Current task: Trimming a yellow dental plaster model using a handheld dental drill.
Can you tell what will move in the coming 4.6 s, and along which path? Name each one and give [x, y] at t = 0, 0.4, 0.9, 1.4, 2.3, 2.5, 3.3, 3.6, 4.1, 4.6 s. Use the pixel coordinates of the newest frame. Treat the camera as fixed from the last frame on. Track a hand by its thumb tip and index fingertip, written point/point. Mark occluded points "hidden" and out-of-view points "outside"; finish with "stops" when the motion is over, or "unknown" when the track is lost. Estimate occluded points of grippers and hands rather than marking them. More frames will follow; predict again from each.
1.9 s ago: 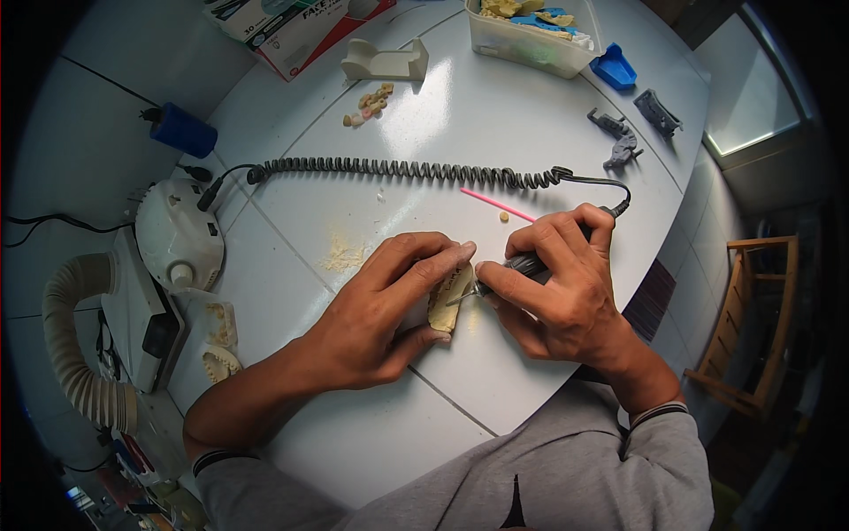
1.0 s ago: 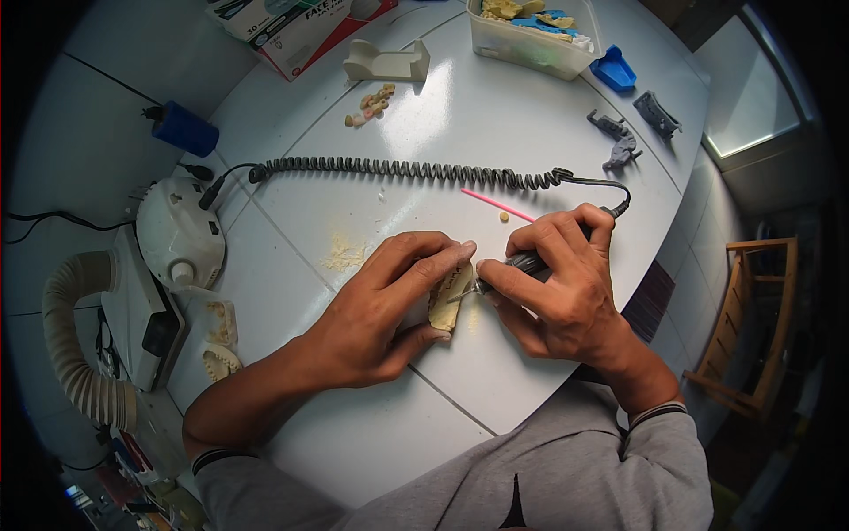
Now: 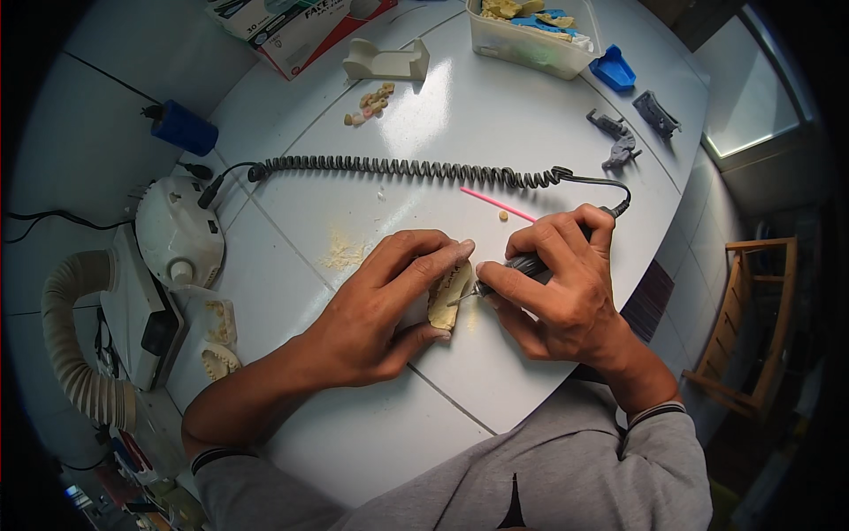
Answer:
left hand: [440, 335]/[472, 248] [441, 335]/[470, 249] [444, 338]/[445, 248] [449, 340]/[429, 254] stops

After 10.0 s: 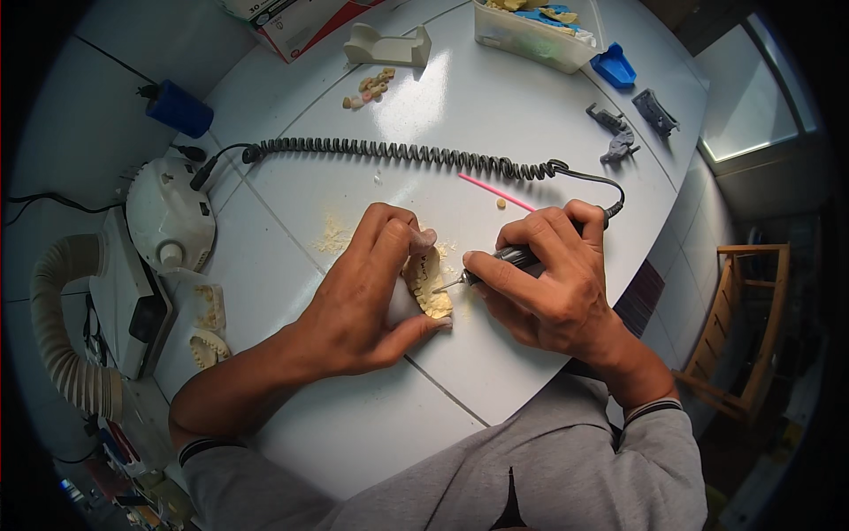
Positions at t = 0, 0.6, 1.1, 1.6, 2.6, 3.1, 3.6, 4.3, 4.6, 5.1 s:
yellow dental plaster model: [426, 283] [421, 267] [429, 255] [428, 268] [437, 275] stops
black dental drill handpiece with coiled cord: [517, 258] [527, 251] [537, 241] stops
left hand: [437, 323]/[431, 239] [441, 314]/[412, 226] [421, 280]/[409, 241] [439, 299]/[405, 271] [444, 310]/[409, 276] [446, 317]/[406, 281] [445, 318]/[405, 282] [444, 316]/[403, 283] [443, 309]/[406, 280] [442, 309]/[406, 281]
right hand: [482, 288]/[472, 265] [488, 280]/[482, 254] [494, 262]/[492, 233] [488, 264]/[482, 232] [495, 266]/[493, 242] stops

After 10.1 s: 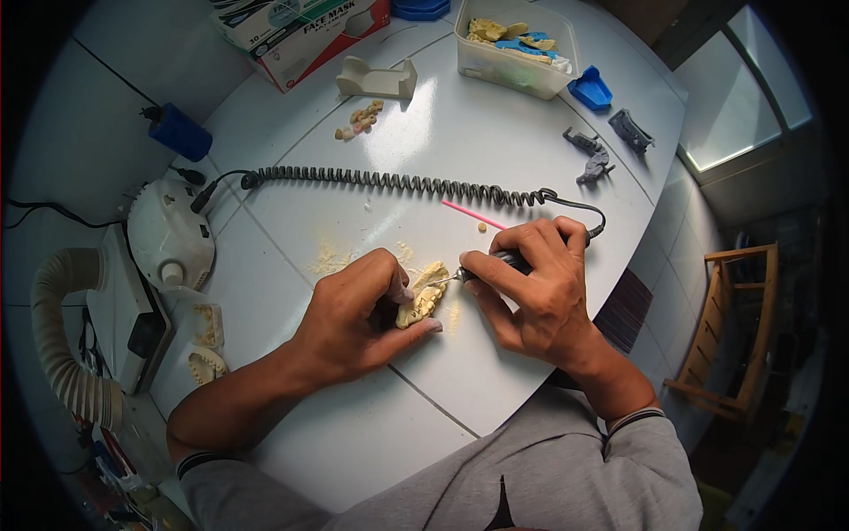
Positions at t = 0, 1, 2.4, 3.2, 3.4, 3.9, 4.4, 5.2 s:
yellow dental plaster model: [424, 295] [412, 260] [415, 295] [427, 288] [428, 291] [429, 293] [430, 292] hidden
left hand: [431, 333]/[393, 300] [389, 274]/[390, 275] [430, 332]/[421, 250] [434, 323]/[437, 238] stops
right hand: [479, 284]/[468, 260] [491, 265]/[492, 240] [474, 283]/[468, 257] [486, 286]/[481, 255] [489, 293]/[479, 265] [489, 289]/[477, 265] stops

